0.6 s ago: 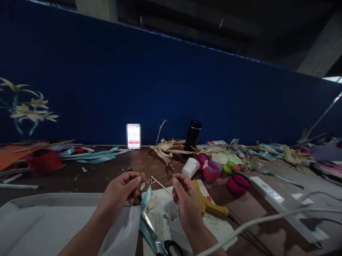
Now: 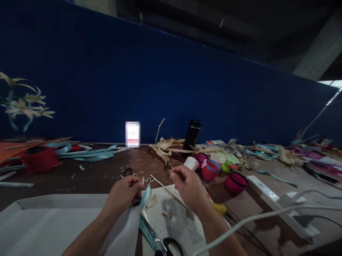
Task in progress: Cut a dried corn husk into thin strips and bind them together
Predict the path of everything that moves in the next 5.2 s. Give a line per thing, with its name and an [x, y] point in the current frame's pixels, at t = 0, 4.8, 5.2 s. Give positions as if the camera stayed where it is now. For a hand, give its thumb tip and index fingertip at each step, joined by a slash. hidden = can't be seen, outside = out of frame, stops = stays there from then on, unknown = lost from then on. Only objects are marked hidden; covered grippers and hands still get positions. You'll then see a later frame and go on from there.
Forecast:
left hand: [144, 183]/[143, 185] [132, 168]/[134, 173] [138, 175]/[138, 176]
right hand: [173, 173]/[172, 173] [75, 157]/[76, 156] [128, 168]/[132, 163]

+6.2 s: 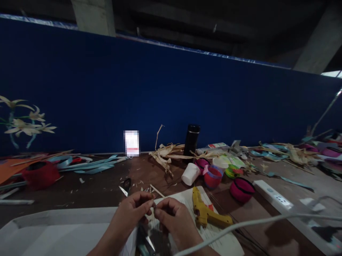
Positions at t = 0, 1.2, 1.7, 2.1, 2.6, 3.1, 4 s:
small bundle of corn husk strips: [153, 204] [152, 208] [152, 209] [152, 209] [148, 207] [150, 207] [146, 195]
left hand: [154, 201]/[153, 199] [153, 201]/[155, 206] [154, 202]/[155, 205] [154, 202]/[154, 207] [151, 197]/[151, 205] [152, 200]/[151, 204] [145, 193]/[144, 196]
right hand: [155, 210]/[157, 211] [156, 209]/[159, 214] [154, 209]/[160, 212] [152, 213]/[158, 213] [155, 211]/[151, 209] [150, 215]/[150, 218] [160, 207]/[157, 202]

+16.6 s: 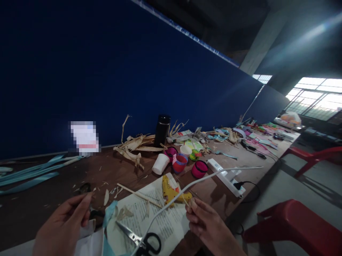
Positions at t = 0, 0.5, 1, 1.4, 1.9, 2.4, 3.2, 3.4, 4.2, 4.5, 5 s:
small bundle of corn husk strips: [93, 194] [106, 195] [114, 207] [109, 209] [92, 195] [107, 199] [108, 201] [108, 201] [117, 202] stops
thin corn husk strip: [186, 203] [166, 209] [147, 224] [114, 208] [124, 204] [111, 207] [115, 203] [114, 205] [120, 203] stops
right hand: [192, 205]/[192, 210] [173, 214]/[171, 216] [151, 242]/[149, 245] [122, 227]/[115, 231] [126, 190]/[123, 197] [112, 206]/[117, 205] [118, 203]/[119, 201] [117, 204]/[117, 207] [121, 198]/[124, 197] [120, 202]/[121, 199] [122, 201]/[120, 201]

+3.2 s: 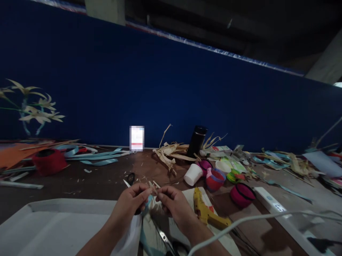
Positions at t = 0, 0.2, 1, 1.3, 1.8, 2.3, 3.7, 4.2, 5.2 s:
small bundle of corn husk strips: [151, 189] [151, 189] [157, 193] [157, 193] [157, 195] [156, 195] [152, 194] [148, 189] [141, 182]
left hand: [152, 189]/[150, 196] [152, 189]/[149, 196] [157, 195]/[156, 201] [158, 196]/[157, 201] [157, 197]/[157, 202] [156, 197]/[155, 203] [154, 192]/[152, 196] [148, 186]/[147, 193] [142, 182]/[140, 186]
right hand: [158, 194]/[157, 194] [158, 194]/[156, 198] [160, 191]/[161, 192] [159, 194]/[159, 193] [160, 194]/[158, 194] [159, 198]/[156, 195] [155, 201]/[152, 203] [154, 204]/[152, 205] [176, 193]/[175, 194]

